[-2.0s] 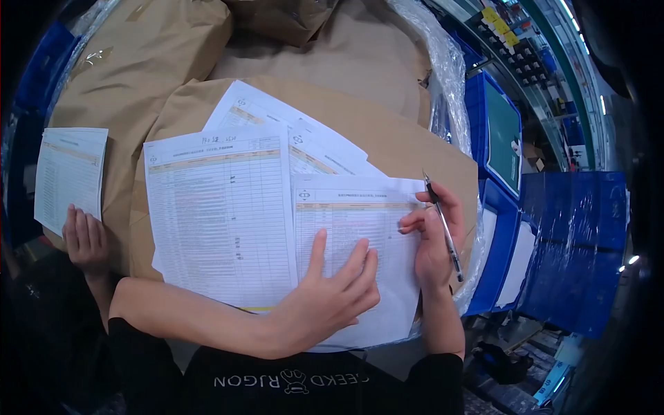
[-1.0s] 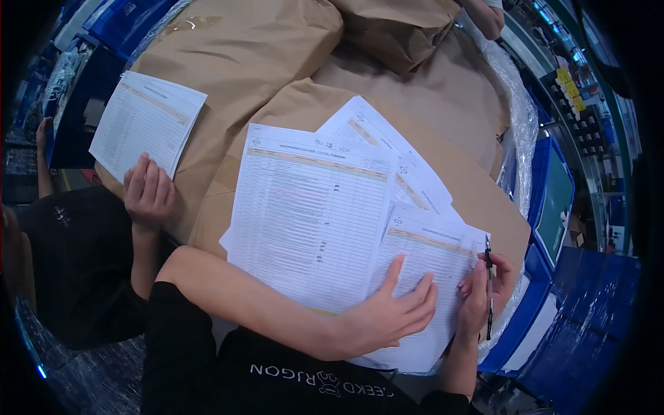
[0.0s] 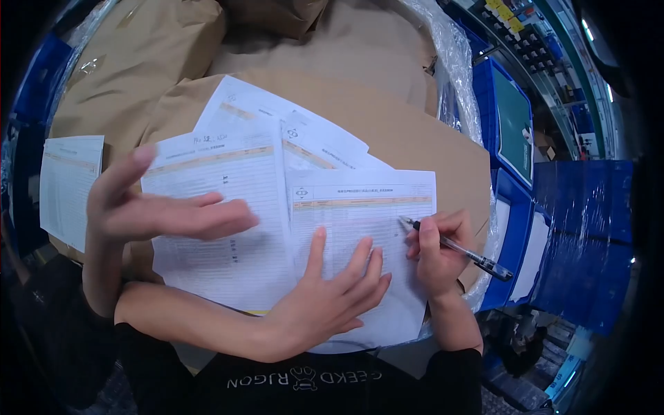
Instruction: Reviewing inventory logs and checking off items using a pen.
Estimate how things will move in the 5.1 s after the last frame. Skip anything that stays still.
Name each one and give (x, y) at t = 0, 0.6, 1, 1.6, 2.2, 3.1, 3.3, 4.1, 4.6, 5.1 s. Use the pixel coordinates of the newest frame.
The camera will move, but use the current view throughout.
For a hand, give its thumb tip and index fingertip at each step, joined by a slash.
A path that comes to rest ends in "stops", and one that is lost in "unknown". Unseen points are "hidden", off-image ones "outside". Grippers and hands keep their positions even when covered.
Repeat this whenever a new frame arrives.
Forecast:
black and clear pen: (456, 248) (456, 238) (452, 237) (451, 234) (456, 232) (453, 231) (453, 229) (463, 228) (454, 244) (452, 244)
left hand: (358, 324)/(384, 279) (349, 312)/(379, 272) (358, 322)/(382, 277) unknown
right hand: (425, 222)/(432, 230) (428, 213)/(432, 204) (449, 204)/(438, 176) (447, 201)/(439, 172) (430, 209)/(430, 194) (429, 206)/(435, 196) (429, 206)/(436, 196) (435, 204)/(437, 204) (421, 218)/(427, 226) (417, 218)/(422, 231)

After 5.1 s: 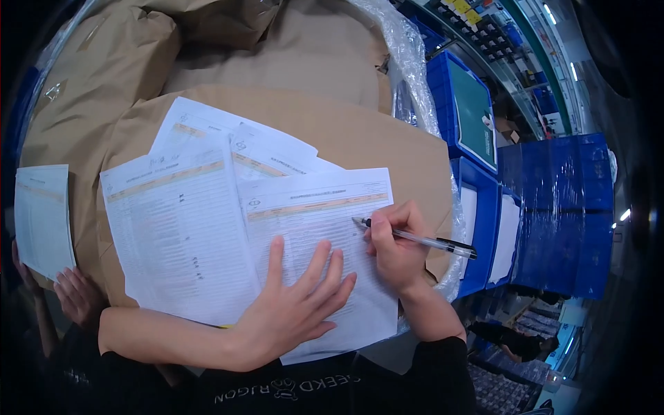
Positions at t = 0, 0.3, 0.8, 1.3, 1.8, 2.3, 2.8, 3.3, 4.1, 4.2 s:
black and clear pen: (415, 237) (416, 236) (415, 237) (414, 238) (414, 237) (415, 237) (423, 230) (425, 221) (415, 243) (415, 242)
right hand: (376, 216)/(383, 228) (378, 215)/(385, 225) (375, 215)/(382, 225) (375, 215)/(383, 225) (377, 214)/(384, 226) (378, 215)/(385, 226) (387, 208)/(392, 209) (399, 199)/(401, 196) (376, 218)/(385, 230) (375, 218)/(385, 231)

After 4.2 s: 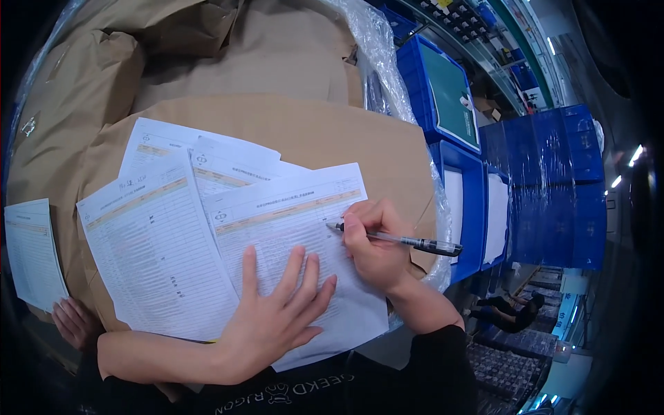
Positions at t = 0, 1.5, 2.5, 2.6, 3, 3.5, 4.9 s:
black and clear pen: (394, 238) (395, 236) (395, 237) (396, 237) (398, 226) (398, 223) (399, 216)
right hand: (349, 216)/(361, 228) (347, 219)/(359, 227) (351, 212)/(361, 229) (351, 212)/(361, 228) (363, 206)/(363, 202) (370, 196)/(364, 179) (378, 190)/(369, 176)

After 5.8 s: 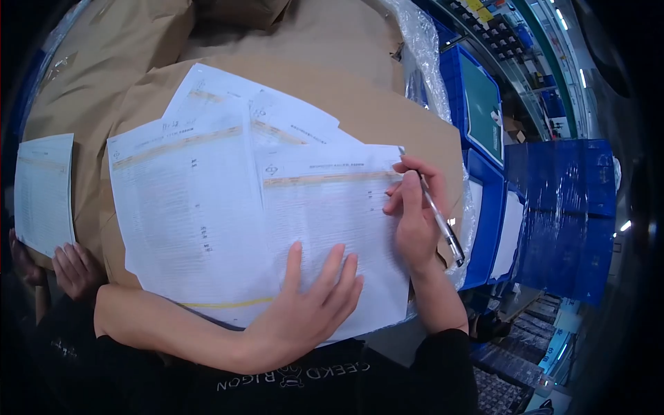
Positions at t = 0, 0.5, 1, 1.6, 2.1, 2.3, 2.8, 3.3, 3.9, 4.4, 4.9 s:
black and clear pen: (434, 206) (434, 204) (435, 205) (435, 205) (430, 207) (437, 217) (433, 237) (429, 234) (436, 244) (430, 256) (431, 257)
left hand: (331, 314)/(353, 282) (333, 316)/(355, 285) (332, 324)/(351, 291) (331, 330)/(352, 300) (331, 321)/(356, 291) (333, 319)/(357, 288) (343, 316)/(361, 283) (347, 316)/(363, 281) (343, 316)/(360, 283) (326, 319)/(349, 287) (328, 323)/(349, 290)
right hand: (412, 175)/(404, 160) (415, 172)/(405, 159) (416, 172)/(405, 159) (414, 173)/(406, 158) (414, 174)/(405, 157) (426, 188)/(416, 164) (401, 221)/(407, 212) (409, 218)/(414, 205) (412, 221)/(415, 226) (399, 231)/(406, 239) (400, 233)/(406, 241)

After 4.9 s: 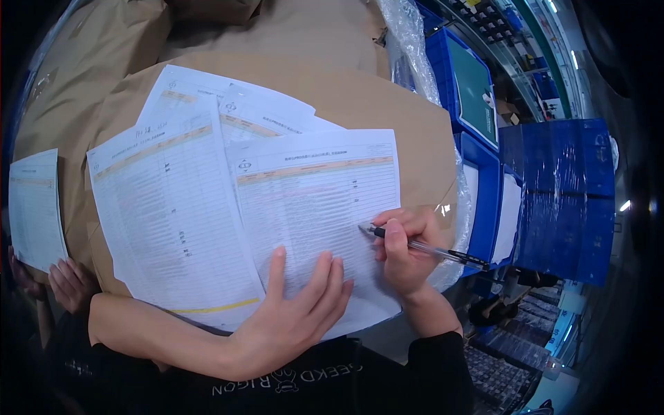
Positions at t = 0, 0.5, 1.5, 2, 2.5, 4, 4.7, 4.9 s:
black and clear pen: (424, 247) (409, 264) (424, 252) (425, 252) (423, 251) (430, 230) (433, 226) (435, 224)
left hand: (320, 322)/(340, 286) (321, 321)/(340, 285) (316, 324)/(340, 289) (321, 324)/(340, 289) (321, 325)/(338, 290) (320, 324)/(344, 292) (338, 320)/(356, 284) (339, 320)/(350, 285)
right hand: (390, 223)/(397, 231) (371, 246)/(383, 250) (386, 225)/(396, 239) (382, 226)/(393, 239) (390, 222)/(395, 239) (427, 200)/(411, 178) (434, 194)/(418, 171) (433, 195)/(417, 172)

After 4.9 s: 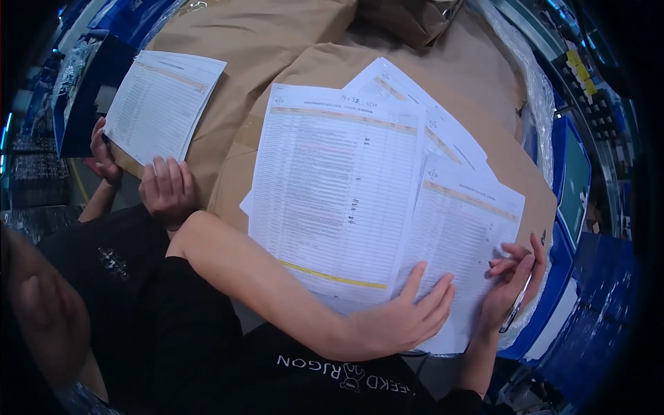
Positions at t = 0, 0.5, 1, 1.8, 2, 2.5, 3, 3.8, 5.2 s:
black and clear pen: (525, 283) (410, 280) (462, 263) (529, 258) (528, 259) (528, 259) (458, 317) (456, 317) (322, 270)
left hand: (421, 335)/(445, 308) (405, 344)/(429, 325) (404, 328)/(431, 306) (402, 341)/(429, 319) (398, 344)/(427, 320) (398, 345)/(428, 318) (400, 341)/(418, 320) (409, 343)/(430, 319) (221, 192)/(213, 169)
right hand: (533, 259)/(527, 237) (406, 288)/(393, 262) (453, 256)/(451, 237) (531, 230)/(526, 222) (530, 229)/(526, 222) (531, 232)/(525, 222) (448, 306)/(442, 293) (441, 306)/(441, 299) (332, 279)/(325, 258)

